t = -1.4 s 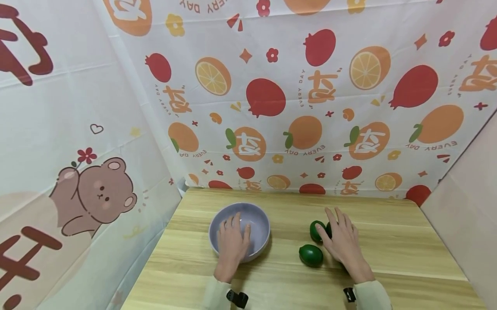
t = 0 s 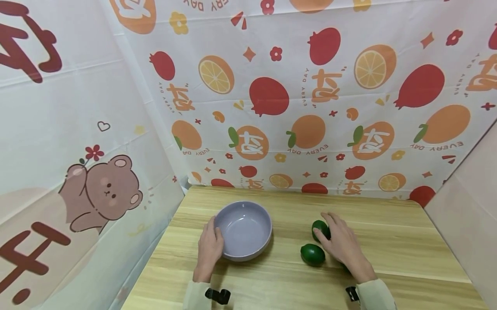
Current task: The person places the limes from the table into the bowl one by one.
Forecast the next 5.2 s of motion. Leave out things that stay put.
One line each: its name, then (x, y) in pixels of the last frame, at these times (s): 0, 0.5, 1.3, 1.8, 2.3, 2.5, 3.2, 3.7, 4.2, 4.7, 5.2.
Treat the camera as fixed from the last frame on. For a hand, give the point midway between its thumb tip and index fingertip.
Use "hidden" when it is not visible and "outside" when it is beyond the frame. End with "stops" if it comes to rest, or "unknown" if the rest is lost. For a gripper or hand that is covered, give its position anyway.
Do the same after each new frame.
green lime: (313, 255) (313, 255) (313, 255) (311, 254) (311, 255) (310, 255) (310, 254) (310, 249) (313, 233) (311, 221) (303, 209)
right hand: (306, 222) (300, 230) (294, 244) (292, 251) (292, 254) (293, 255) (293, 254) (294, 247) (297, 232) (294, 219) (285, 209)

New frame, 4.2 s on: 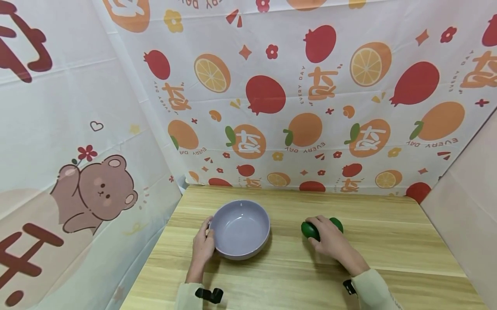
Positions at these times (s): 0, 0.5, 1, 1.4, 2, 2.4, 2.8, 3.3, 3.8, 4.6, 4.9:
green lime: (311, 231) (309, 219) (300, 207) (289, 202) (269, 202) (261, 204) (252, 208) (246, 217) (244, 226) (245, 231) (245, 232)
right hand: (294, 230) (291, 217) (283, 207) (272, 200) (252, 201) (244, 203) (234, 208) (229, 218) (227, 225) (227, 231) (227, 231)

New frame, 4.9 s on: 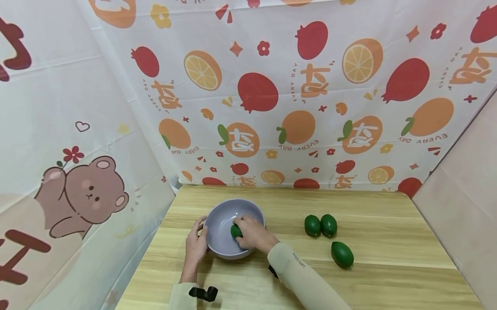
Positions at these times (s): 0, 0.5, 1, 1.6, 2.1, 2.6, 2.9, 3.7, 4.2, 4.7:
right hand: (221, 231) (221, 230) (222, 222) (238, 200) (261, 190) (280, 186) (291, 187) (322, 195) (329, 209) (328, 226)

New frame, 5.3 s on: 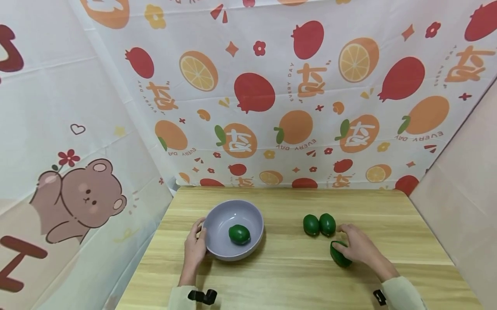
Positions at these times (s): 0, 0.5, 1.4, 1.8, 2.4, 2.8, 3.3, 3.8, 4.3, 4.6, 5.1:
green lime: (340, 253) (340, 255) (339, 253) (338, 252) (342, 245) (342, 237) (339, 226) (330, 213) (319, 205) (315, 204) (311, 204)
right hand: (323, 239) (320, 244) (318, 248) (319, 248) (322, 240) (323, 231) (321, 220) (313, 207) (301, 200) (297, 198) (292, 198)

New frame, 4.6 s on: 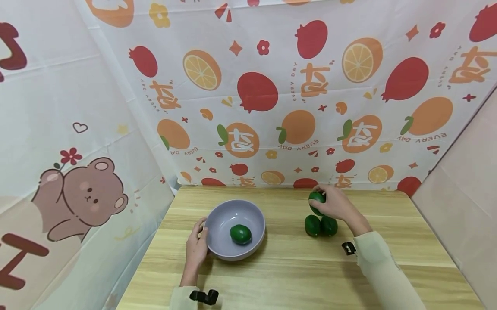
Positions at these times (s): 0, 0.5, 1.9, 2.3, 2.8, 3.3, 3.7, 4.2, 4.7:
green lime: (318, 202) (313, 202) (285, 201) (275, 203) (258, 209) (243, 218) (235, 226) (229, 235) (227, 240)
right hand: (299, 198) (294, 197) (264, 199) (255, 201) (238, 209) (221, 218) (214, 226) (208, 234) (207, 240)

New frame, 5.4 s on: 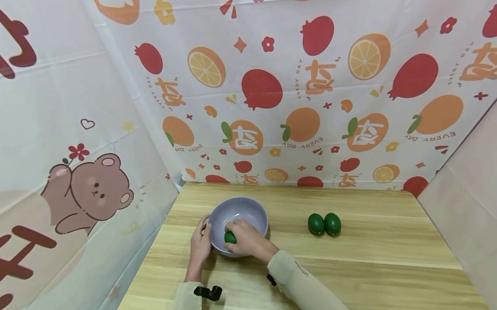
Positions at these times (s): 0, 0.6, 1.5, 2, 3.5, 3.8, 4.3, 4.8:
right hand: (211, 240) (212, 242) (216, 241) (217, 238) (264, 196) (275, 194) (290, 197) (298, 204)

